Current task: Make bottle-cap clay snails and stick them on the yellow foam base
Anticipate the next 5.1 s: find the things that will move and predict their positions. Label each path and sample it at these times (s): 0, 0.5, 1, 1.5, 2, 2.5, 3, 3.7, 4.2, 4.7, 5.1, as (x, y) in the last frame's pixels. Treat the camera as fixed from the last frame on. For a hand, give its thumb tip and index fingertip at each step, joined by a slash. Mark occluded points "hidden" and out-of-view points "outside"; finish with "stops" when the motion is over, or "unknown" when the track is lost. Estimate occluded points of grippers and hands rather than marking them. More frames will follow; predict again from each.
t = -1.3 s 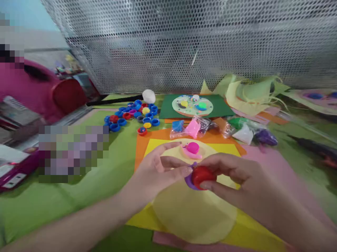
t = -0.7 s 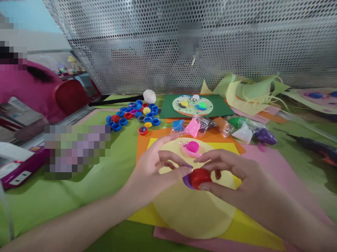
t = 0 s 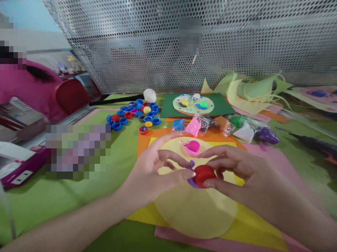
purple clay snail with red bottle-cap shell: (202, 176) (202, 177) (201, 178) (201, 176) (201, 188) stops
left hand: (196, 169)/(180, 134) (195, 172)/(179, 135) (191, 161)/(179, 134) (174, 138)/(169, 129) (171, 136)/(169, 131) (175, 142)/(172, 134) (180, 152)/(177, 139) (195, 179)/(192, 145) (209, 203)/(202, 154) (210, 226)/(233, 180) (203, 219)/(239, 192)
right hand: (204, 178)/(203, 161) (208, 178)/(203, 161) (206, 178)/(200, 160) (205, 176)/(201, 171) (222, 160)/(213, 158) (234, 162)/(224, 172) (226, 160)/(217, 165) (206, 173)/(209, 164) (204, 184)/(197, 167) (201, 189)/(195, 174) (208, 186)/(200, 171)

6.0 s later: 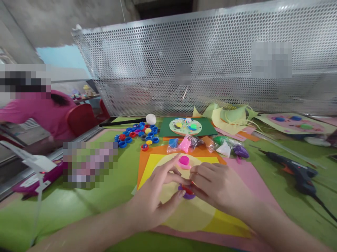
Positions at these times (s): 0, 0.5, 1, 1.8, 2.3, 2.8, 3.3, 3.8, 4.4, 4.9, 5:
small purple clay antenna piece: hidden hidden hidden hidden hidden hidden hidden hidden (191, 190) (195, 196) (194, 195)
left hand: (181, 193)/(180, 157) (180, 196)/(182, 160) (180, 194)/(182, 160) (186, 201)/(190, 163) (188, 207)/(194, 170) (182, 182)/(182, 162) (193, 206)/(194, 164) (190, 197)/(190, 168) (191, 196)/(184, 158) (200, 217)/(196, 165) (204, 229)/(204, 174)
right hand: (192, 181)/(196, 187) (193, 181)/(197, 188) (191, 183)/(198, 187) (191, 189)/(197, 188) (192, 189)/(198, 186) (193, 185)/(198, 185) (190, 194)/(195, 193) (192, 197)/(195, 194) (196, 191)/(195, 187) (189, 199)/(195, 197) (189, 202)/(197, 200)

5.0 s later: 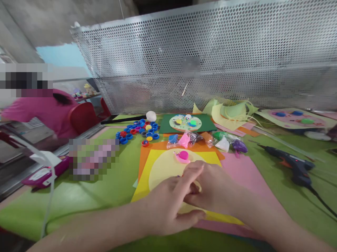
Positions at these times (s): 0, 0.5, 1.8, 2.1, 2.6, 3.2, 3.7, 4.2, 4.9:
small purple clay antenna piece: (192, 186) (191, 179) (185, 179) (187, 179) (189, 180) (189, 181) (189, 182) stops
left hand: (201, 216)/(201, 167) (192, 189)/(182, 151) (185, 178)/(184, 161) (187, 182)/(184, 161) (185, 179)/(187, 162) (185, 180)/(186, 161) (186, 181)/(187, 161) (187, 185)/(187, 161) (185, 181)/(187, 159)
right hand: (187, 193)/(195, 191) (189, 183)/(194, 180) (187, 179)/(181, 181) (191, 176)/(186, 184) (190, 176)/(187, 189) (191, 179)/(185, 188) (192, 180)/(186, 188) (190, 185)/(184, 187) (190, 185)/(189, 186)

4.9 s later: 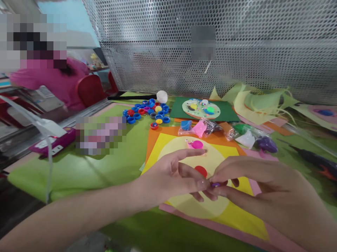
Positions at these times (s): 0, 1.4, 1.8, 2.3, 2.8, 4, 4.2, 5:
small purple clay antenna piece: (215, 185) (216, 185) (217, 189) (217, 194) (216, 189) (205, 189) (204, 188) (212, 192)
left hand: (213, 183)/(209, 152) (212, 187)/(208, 156) (212, 192)/(210, 157) (214, 204)/(213, 162) (214, 200)/(214, 160) (212, 202)/(204, 145) (212, 199)/(202, 143) (211, 206)/(202, 148)
right hand: (214, 186)/(215, 187) (221, 186)/(215, 184) (219, 192)/(216, 192) (217, 194)/(217, 197) (221, 196)/(212, 185) (213, 189)/(213, 189) (212, 191)/(202, 182) (219, 193)/(209, 190)

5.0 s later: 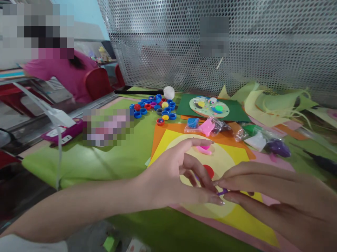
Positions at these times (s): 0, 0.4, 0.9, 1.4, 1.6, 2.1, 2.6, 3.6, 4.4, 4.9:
purple clay snail with red bottle-cap shell: (208, 172) (208, 172) (208, 172) (208, 172) (208, 172) (208, 172) (208, 172) hidden (222, 167) (221, 168)
small purple clay antenna piece: (223, 193) (224, 192) (225, 189) (226, 192) (226, 192) (226, 193) (226, 191) (201, 143) (205, 149) (204, 150)
left hand: (223, 207)/(213, 147) (225, 203)/(212, 144) (225, 197)/(211, 142) (226, 201)/(213, 145) (225, 200)/(212, 145) (224, 206)/(214, 147) (224, 200)/(213, 145) (203, 148)/(198, 131) (207, 154)/(200, 134) (209, 153)/(203, 136)
right hand: (230, 194)/(220, 190) (233, 197)/(225, 192) (230, 194)/(222, 185) (232, 195)/(224, 190) (229, 196)/(222, 189) (234, 197)/(226, 192) (233, 193)/(223, 179) unknown

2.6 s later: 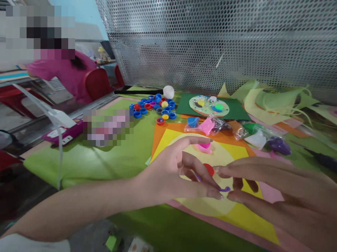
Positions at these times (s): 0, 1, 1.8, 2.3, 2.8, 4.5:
purple clay snail with red bottle-cap shell: (207, 171) hidden (221, 165) (220, 166) (224, 165) (223, 163)
small purple clay antenna piece: (225, 190) (200, 142) (205, 148) stops
left hand: (223, 198)/(213, 144) (202, 147)/(198, 130) (206, 152)/(200, 133) (209, 152)/(203, 135) (206, 152)/(202, 132) (203, 154)/(203, 122)

